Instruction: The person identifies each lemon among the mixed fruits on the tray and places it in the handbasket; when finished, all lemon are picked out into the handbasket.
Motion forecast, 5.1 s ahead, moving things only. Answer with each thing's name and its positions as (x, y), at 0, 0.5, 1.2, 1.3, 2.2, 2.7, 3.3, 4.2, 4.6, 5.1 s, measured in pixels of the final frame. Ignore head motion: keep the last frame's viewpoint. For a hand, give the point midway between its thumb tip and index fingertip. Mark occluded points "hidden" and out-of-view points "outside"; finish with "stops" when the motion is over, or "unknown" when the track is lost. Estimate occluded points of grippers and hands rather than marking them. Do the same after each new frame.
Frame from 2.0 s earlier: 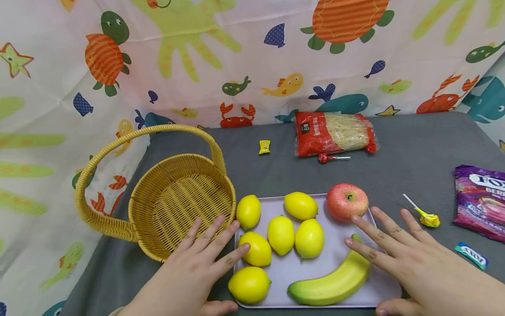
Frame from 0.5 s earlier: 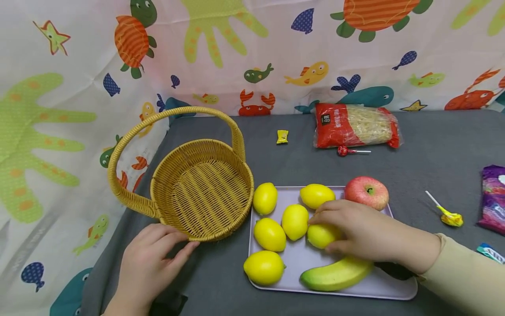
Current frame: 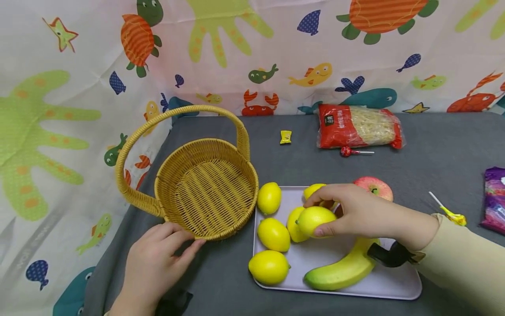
yellow lemon: (316, 221) (224, 194) (219, 220) (194, 226) stops
yellow lemon: (297, 225) (297, 225) (297, 225) (297, 225) (302, 224) (284, 201) (230, 196) (227, 203) (231, 196) (231, 196)
right hand: (309, 220) (224, 195) (222, 209) (231, 202) (297, 224) (282, 200) (231, 197) (230, 204) (265, 213) (274, 230)

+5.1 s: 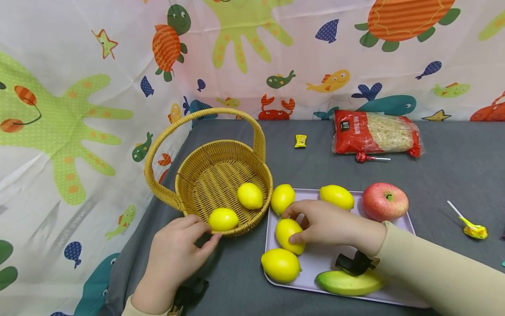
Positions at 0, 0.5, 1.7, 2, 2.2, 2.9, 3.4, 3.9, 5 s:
yellow lemon: (290, 236) (290, 231) (238, 210) (238, 214) (238, 215) (246, 211) stops
yellow lemon: (281, 265) (281, 265) (281, 265) (281, 265) (281, 265) (281, 265) (282, 266) (278, 259) (221, 190)
right hand: (288, 229) (287, 224) (235, 211) (235, 212) (235, 211) (270, 229) (276, 260) (275, 253) (219, 192)

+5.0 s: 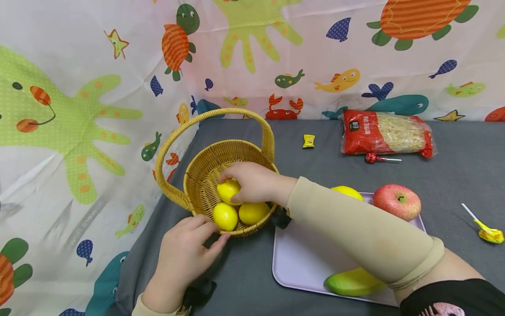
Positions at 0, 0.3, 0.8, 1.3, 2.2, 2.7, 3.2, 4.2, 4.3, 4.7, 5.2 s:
yellow lemon: (230, 190) (230, 194) (218, 176) stops
yellow lemon: (346, 196) (346, 196) (346, 196) (346, 196) (331, 188) (261, 184) (235, 193) stops
yellow lemon: (302, 196) (302, 196) (302, 196) (302, 196) (302, 196) (302, 196) (302, 196) (302, 196) (302, 196) (302, 196) (298, 208)
right hand: (228, 192) (228, 195) (236, 184) (312, 187) (316, 193) (251, 187) (227, 196) (233, 190) (241, 184) (290, 181) (289, 194)

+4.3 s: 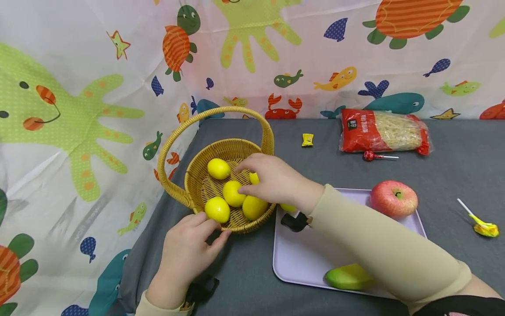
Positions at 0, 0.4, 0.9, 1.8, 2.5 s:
yellow lemon: (289, 205) (289, 205) (292, 198) (263, 178) (230, 212)
right hand: (241, 182) (289, 179) (288, 191) (262, 177) (228, 212)

